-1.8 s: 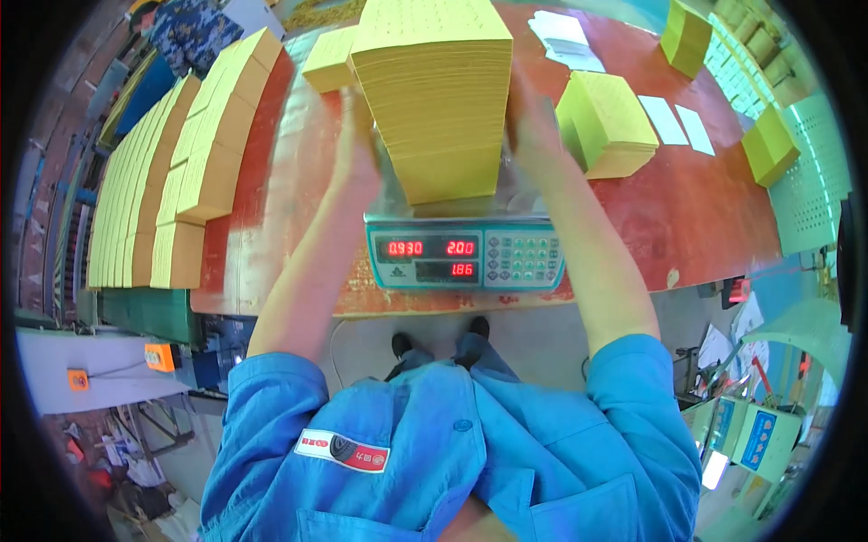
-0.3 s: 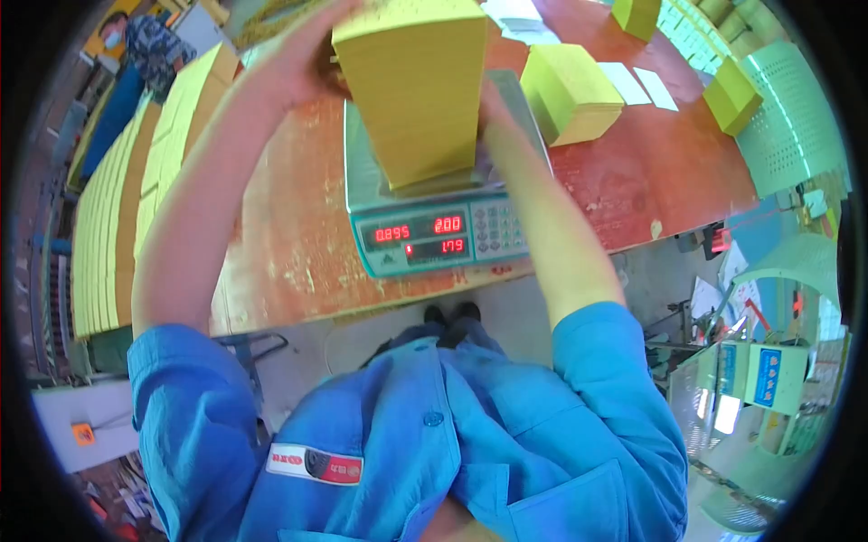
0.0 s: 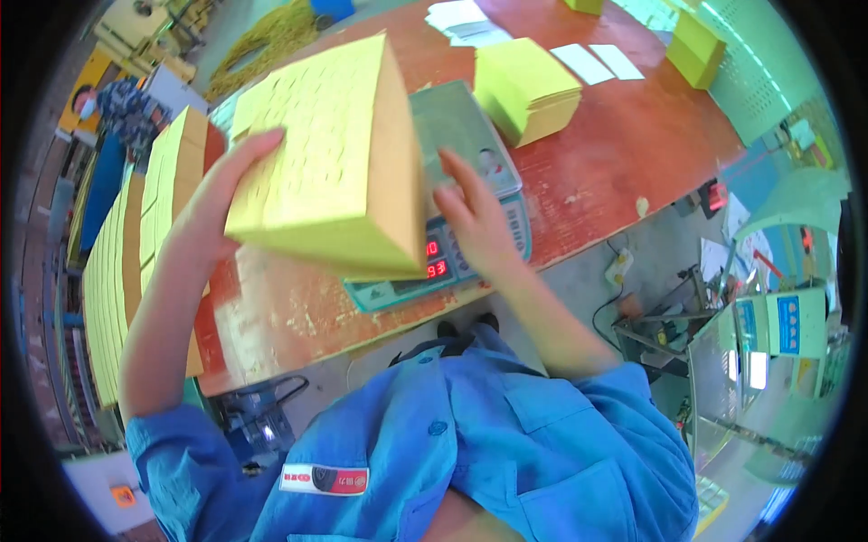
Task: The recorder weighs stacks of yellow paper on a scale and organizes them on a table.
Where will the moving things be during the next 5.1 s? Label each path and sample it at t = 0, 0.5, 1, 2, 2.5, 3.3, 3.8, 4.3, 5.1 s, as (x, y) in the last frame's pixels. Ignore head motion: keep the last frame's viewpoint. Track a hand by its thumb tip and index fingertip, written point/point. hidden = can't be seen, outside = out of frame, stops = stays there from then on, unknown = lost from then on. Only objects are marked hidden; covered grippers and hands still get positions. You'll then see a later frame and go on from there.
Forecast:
tall yellow paper stack: (332, 163) (373, 182) (609, 115) (696, 58) (679, 55) stops
yellow paper block: (175, 271) (175, 271) (175, 271) (175, 271) (175, 271) (212, 315) (267, 375) (389, 151) (401, 171)
yellow paper block: (173, 222) (173, 222) (173, 222) (173, 222) (173, 222) (173, 222) (173, 222) (173, 222) (193, 214)
left hand: (272, 129)/(304, 133) (279, 155)/(311, 148) (621, 76)/(616, 85) (711, 56)/(685, 37) (234, 220)/(215, 226) (234, 320)/(205, 288) (253, 412)/(258, 380) (328, 205)/(382, 162) (200, 219)/(180, 199)
right hand: (441, 192)/(444, 164) (490, 244)/(462, 232) (670, 140)/(655, 140) (700, 139)/(697, 135) (568, 165)/(551, 153) (346, 394)/(341, 392) (339, 417)/(291, 381) (431, 164)/(393, 116) (299, 343)/(288, 331)

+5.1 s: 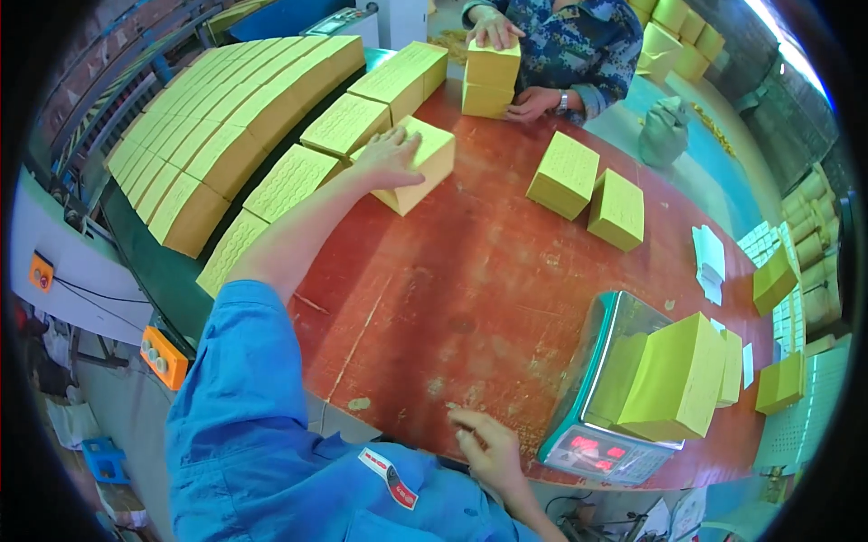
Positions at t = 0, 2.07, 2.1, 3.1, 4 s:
yellow paper block: (671, 379) (671, 379) (671, 379) (639, 381) (611, 356)
yellow paper block: (411, 164) (708, 308) (707, 309) (687, 294) (643, 311)
left hand: (420, 182)/(414, 136) (752, 344)/(721, 313) (750, 346)/(721, 314) (685, 322)/(679, 315) (413, 384)/(403, 352)
right hand: (459, 435)/(456, 415) (736, 357)/(720, 352) (735, 357)/(717, 354) (723, 354)/(700, 333) (669, 445)/(672, 438)

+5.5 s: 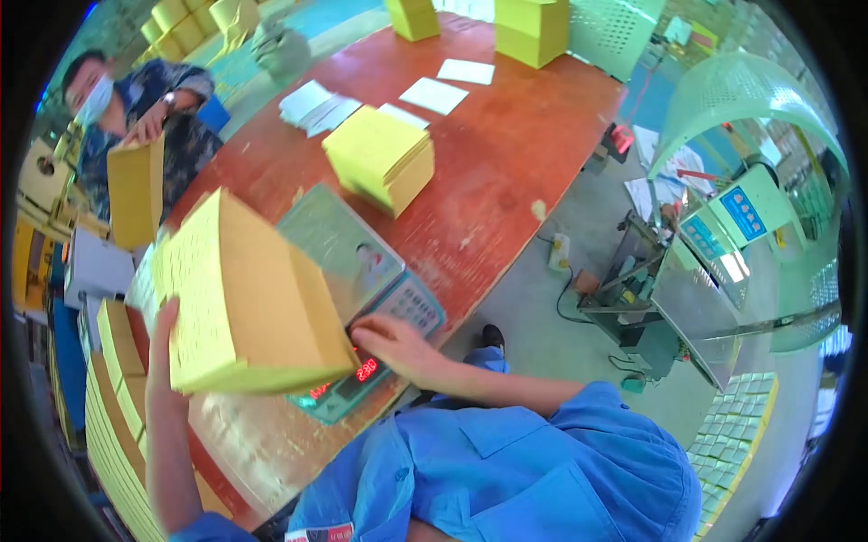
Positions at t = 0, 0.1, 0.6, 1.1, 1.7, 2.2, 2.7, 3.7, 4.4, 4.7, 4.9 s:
yellow paper block: (309, 329) (321, 323) (507, 148) (510, 84) (512, 61) (503, 52) stops
yellow paper block: (224, 298) (235, 304) (445, 154) (485, 37) (506, 14) (501, 22) stops
yellow paper block: (194, 510) (194, 510) (194, 510) (194, 510) (194, 510) (194, 510) (190, 507) (245, 522) (268, 503) (260, 514) (255, 519)
left hand: (162, 309)/(189, 296) (173, 311)/(203, 298) (425, 123)/(430, 137) (495, 25)/(487, 40) (495, 8)/(483, 20) (496, 82)/(483, 78) (185, 513)/(185, 516) unknown
right hand: (350, 338)/(345, 338) (361, 329)/(351, 335) (530, 142)/(514, 146) (534, 69)/(524, 78) (527, 82)/(528, 74) (527, 73)/(518, 68) (352, 487)/(340, 491) (320, 529)/(272, 497) (351, 506)/(282, 464) (331, 519)/(270, 482) (320, 525)/(266, 487)

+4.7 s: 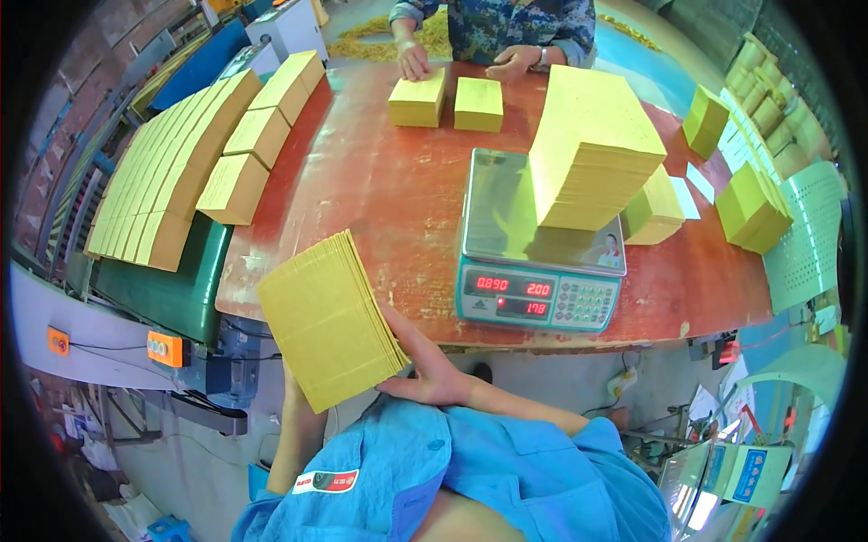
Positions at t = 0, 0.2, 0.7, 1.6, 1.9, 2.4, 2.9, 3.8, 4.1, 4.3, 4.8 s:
yellow paper block: (332, 321) (307, 319) (314, 308) (327, 302) (334, 295) (323, 302) (358, 275) (557, 198) (566, 193) stops
yellow paper block: (232, 188) (232, 188) (232, 188) (232, 188) (232, 188) (232, 188) (232, 188) (232, 188) (231, 198) (240, 196) (352, 272)
right hand: (378, 386)/(375, 308) (353, 381)/(356, 307) (335, 366)/(355, 300) (350, 361)/(366, 302) unknown

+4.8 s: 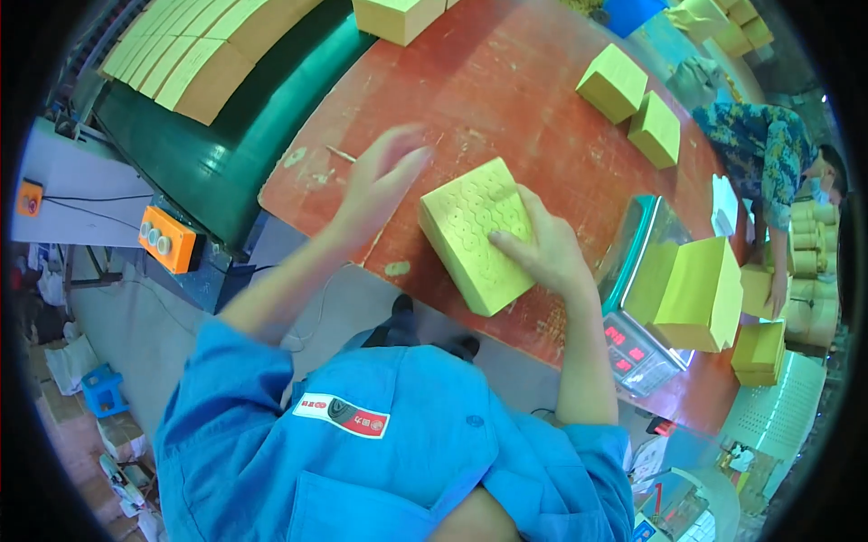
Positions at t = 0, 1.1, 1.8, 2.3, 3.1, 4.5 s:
yellow paper block: (481, 236) (718, 296) (754, 297) (743, 282) (745, 293) (745, 293)
left hand: (431, 165)/(432, 144) (702, 276)/(688, 239) (771, 269)/(745, 241) (743, 237)/(714, 218) (430, 225)/(417, 187) (616, 117)/(615, 111)
right hand: (494, 240)/(515, 193) (720, 330)/(696, 296) (752, 294)/(732, 284) (738, 300)/(726, 278) (667, 388)/(673, 382) (660, 393)/(666, 386)

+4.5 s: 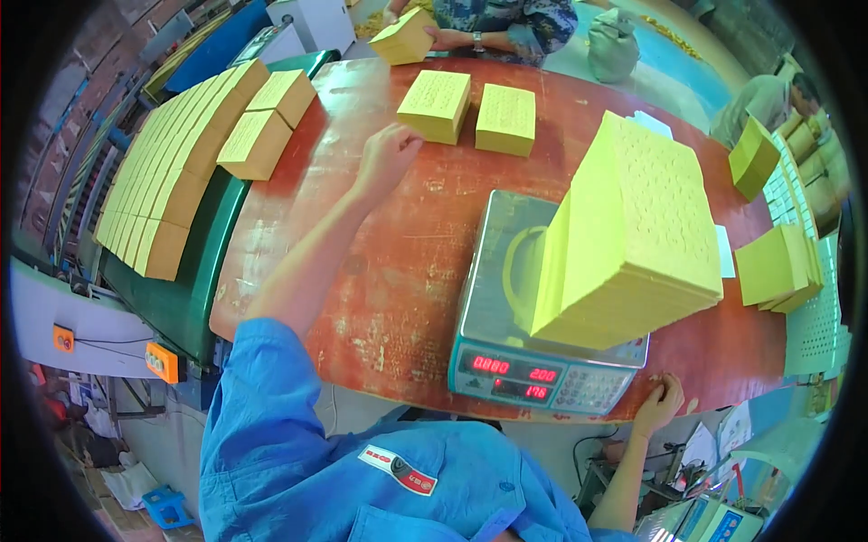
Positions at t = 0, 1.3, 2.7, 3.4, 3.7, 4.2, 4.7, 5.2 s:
yellow paper block: (580, 287) (580, 287) (580, 287) (580, 287) (580, 287) (580, 287) (552, 303) (562, 328)
yellow paper block: (640, 224) (640, 224) (640, 224) (640, 224) (640, 224) (640, 224) (594, 238) (591, 274)
thin bunch of yellow paper sheets: (435, 95) (473, 172) (660, 166) (650, 182) (630, 179) (602, 175) (578, 172) (562, 224)
left hand: (418, 145)/(418, 140) (448, 178)/(447, 173) (618, 127)/(604, 139) (474, 176)/(476, 181) (283, 254)/(297, 258) (331, 235)/(353, 241) (583, 164)/(571, 168) (565, 199)/(558, 214)
right hand: (662, 388)/(667, 378) (656, 402)/(656, 392) (693, 199)/(705, 162) (712, 299)/(719, 276) (678, 348)/(674, 335) (673, 315)/(666, 301) (612, 249)/(593, 233) (570, 369)/(549, 352)

